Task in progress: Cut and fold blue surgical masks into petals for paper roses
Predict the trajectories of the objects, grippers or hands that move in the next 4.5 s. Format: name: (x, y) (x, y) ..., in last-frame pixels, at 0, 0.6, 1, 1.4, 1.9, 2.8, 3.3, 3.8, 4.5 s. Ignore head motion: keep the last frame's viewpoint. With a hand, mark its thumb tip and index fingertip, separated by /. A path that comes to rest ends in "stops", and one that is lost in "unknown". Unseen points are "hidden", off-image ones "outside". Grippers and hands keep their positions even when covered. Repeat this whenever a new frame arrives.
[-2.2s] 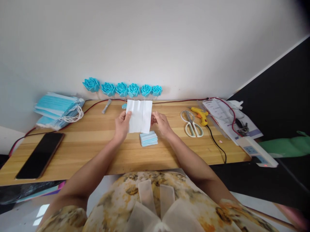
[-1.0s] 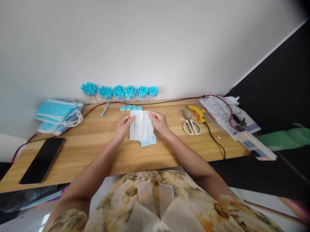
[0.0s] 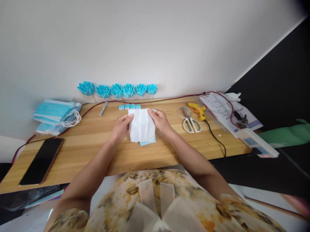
blue and white mask sheet: (141, 125) (139, 125) (139, 124) (134, 121) (139, 120) (133, 118) (141, 112) (142, 115) (139, 113)
left hand: (133, 115)/(135, 120) (130, 114)/(128, 122) (128, 114)/(129, 120) (123, 110)/(124, 116) (129, 113)/(129, 116) (123, 111)/(122, 114) (132, 113)/(133, 114) (135, 114)/(138, 117) (132, 113)/(133, 115)
right hand: (150, 109)/(154, 119) (147, 112)/(153, 120) (148, 110)/(155, 119) (143, 115)/(146, 123) (147, 110)/(151, 119) (147, 111)/(145, 122) (144, 113)/(147, 120) (147, 112)/(151, 119) (150, 109)/(155, 118)

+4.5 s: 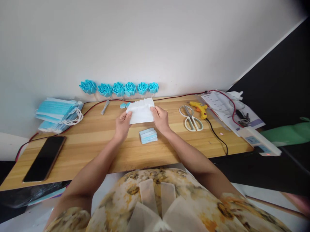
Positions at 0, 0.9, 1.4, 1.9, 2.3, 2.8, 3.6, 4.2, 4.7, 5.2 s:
blue and white mask sheet: (141, 111) (141, 115) (140, 119) (138, 112) (136, 113) (136, 119) (141, 114) (141, 118) (144, 121) (142, 121)
left hand: (134, 111)/(135, 113) (129, 110)/(135, 111) (131, 112)/(133, 114) (130, 111)/(133, 112) (127, 111)/(129, 116) (127, 110)/(128, 116) (132, 112)/(134, 115) (132, 112)/(132, 118) (136, 114)/(136, 121) (132, 112)/(128, 123)
right hand: (151, 107)/(157, 116) (150, 109)/(155, 116) (148, 111)/(151, 118) (151, 108)/(153, 116) (146, 113)/(147, 119) (145, 114)/(146, 119) (150, 108)/(155, 116) (149, 110)/(154, 118) (152, 106)/(157, 114) (152, 108)/(157, 117)

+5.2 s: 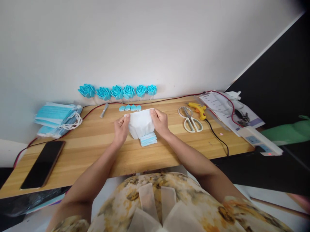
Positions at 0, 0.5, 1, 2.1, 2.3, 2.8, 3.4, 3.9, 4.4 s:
blue and white mask sheet: (141, 123) (140, 124) (140, 124) (141, 121) (140, 121) (141, 128) (139, 122) (137, 116) (137, 119)
right hand: (151, 110)/(156, 119) (151, 110)/(157, 119) (149, 111)/(156, 120) (149, 110)/(156, 119) (150, 111)/(156, 118) (146, 115)/(153, 123) (150, 110)/(155, 119) (147, 112)/(154, 120) (146, 113)/(153, 122)

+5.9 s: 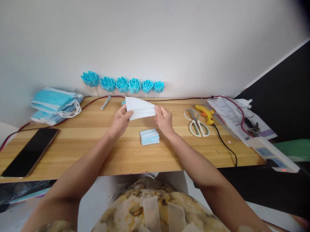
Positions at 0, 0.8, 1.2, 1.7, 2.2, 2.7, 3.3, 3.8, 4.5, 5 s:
blue and white mask sheet: (140, 109) (144, 110) (145, 112) (143, 117) (144, 116) (144, 114) (144, 122) (141, 108) (140, 119) (146, 107)
left hand: (136, 112)/(137, 105) (138, 115)/(139, 102) (134, 108)/(139, 106) (133, 111)/(134, 110) (136, 109)/(135, 110) (135, 111)/(134, 103) (139, 114)/(137, 100) (131, 107)/(136, 98) (141, 113)/(139, 114) (139, 110)/(136, 112)
right hand: (156, 105)/(157, 118) (161, 100)/(152, 109) (154, 107)/(151, 107) (155, 111)/(153, 110) (156, 107)/(152, 108) (152, 110)/(152, 101) (147, 117)/(144, 102) (141, 105)/(143, 102) (138, 104)/(138, 106) (148, 97)/(151, 97)

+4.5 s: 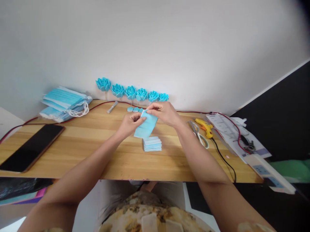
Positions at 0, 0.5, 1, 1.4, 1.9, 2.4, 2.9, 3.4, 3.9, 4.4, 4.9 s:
blue and white mask sheet: (146, 125) (152, 114) (151, 111) (149, 110) (150, 110) (149, 111) (148, 113) (149, 111) (150, 112) stops
left hand: (148, 119)/(146, 120) (146, 116)/(142, 118) (140, 111)/(136, 112) (138, 109)/(135, 110) (140, 110)/(138, 113) (141, 112)/(140, 114) (140, 112)/(138, 114) (141, 111)/(140, 113) (142, 113)/(141, 115) stops
right hand: (147, 111)/(146, 113) (156, 105)/(158, 106) (157, 101)/(159, 105) (157, 100)/(160, 105) (158, 100)/(158, 104) (155, 102)/(155, 106) (156, 101)/(155, 106) (158, 101)/(157, 105) (158, 101)/(158, 106) stops

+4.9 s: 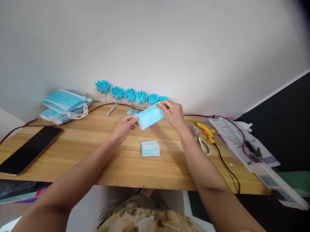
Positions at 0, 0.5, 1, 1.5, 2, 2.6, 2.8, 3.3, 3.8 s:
blue and white mask sheet: (151, 116) (150, 116) (151, 116) (151, 115) (151, 117) (147, 127) (152, 117) (146, 106) (157, 117)
left hand: (140, 117)/(138, 120) (141, 118)/(138, 120) (141, 118)/(139, 121) (142, 119)/(139, 121) (142, 120)/(139, 122) (153, 119)/(152, 118) (154, 109)/(152, 109) (145, 97)/(143, 102) (155, 107)/(153, 112)
right hand: (158, 104)/(159, 109) (159, 105)/(159, 108) (159, 104)/(160, 109) (160, 103)/(160, 108) (159, 104)/(158, 108) (150, 112)/(148, 112) (152, 108)/(152, 98) (143, 119)/(146, 120) (166, 108)/(163, 105)

